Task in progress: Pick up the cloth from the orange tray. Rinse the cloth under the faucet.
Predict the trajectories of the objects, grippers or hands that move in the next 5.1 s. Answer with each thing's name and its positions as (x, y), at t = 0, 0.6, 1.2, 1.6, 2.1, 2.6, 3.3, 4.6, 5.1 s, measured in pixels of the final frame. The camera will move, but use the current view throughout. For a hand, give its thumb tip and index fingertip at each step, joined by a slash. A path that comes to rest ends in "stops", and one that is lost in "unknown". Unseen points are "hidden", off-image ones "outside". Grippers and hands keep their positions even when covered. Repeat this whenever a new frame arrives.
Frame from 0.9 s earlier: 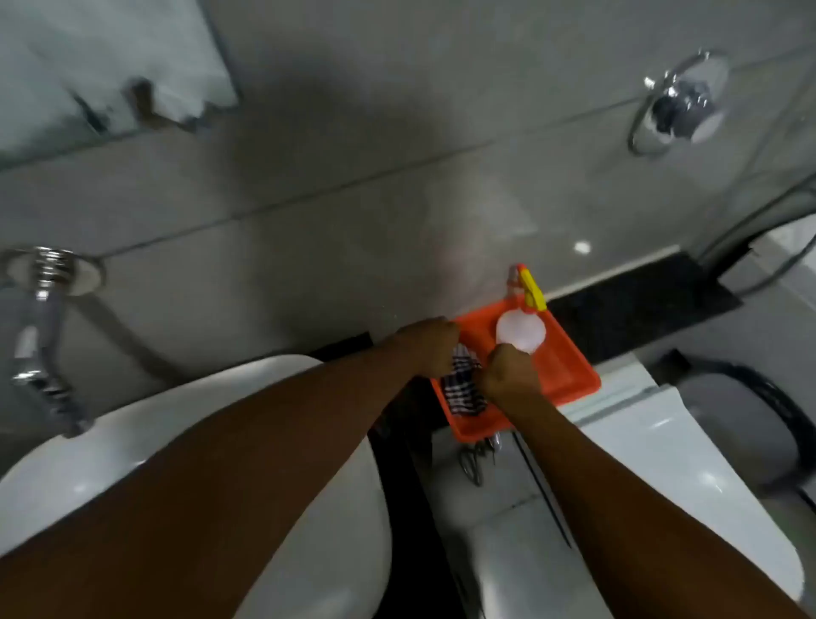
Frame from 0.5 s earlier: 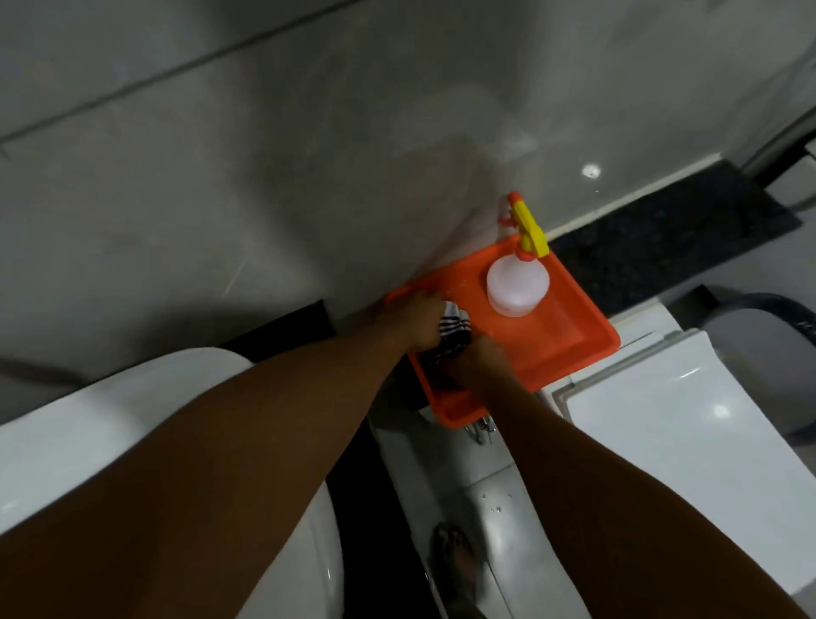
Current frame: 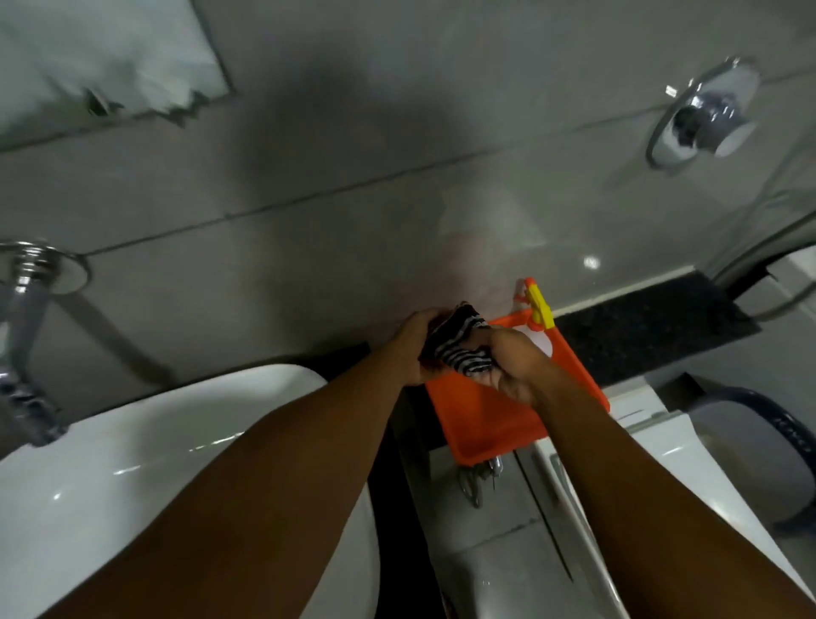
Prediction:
black and white checked cloth: (458, 341) outside (5, 286) (43, 281) (23, 387) (42, 294) (37, 434) (33, 454) (191, 427)
left hand: (451, 312)/(463, 330) outside (7, 265)/(52, 295) (62, 286)/(91, 293) (47, 384)/outside (53, 261)/(55, 281) (31, 442)/(46, 410) (79, 453)/(62, 432) (166, 433)/(168, 417)
right hand: (460, 346)/(450, 339) (28, 225)/(51, 203) (61, 228)/(35, 195) (157, 252)/(91, 181) (157, 245)/(92, 181) (156, 245)/(85, 179) (157, 246)/(91, 182) (30, 480)/(56, 430) (242, 420)/(234, 413)

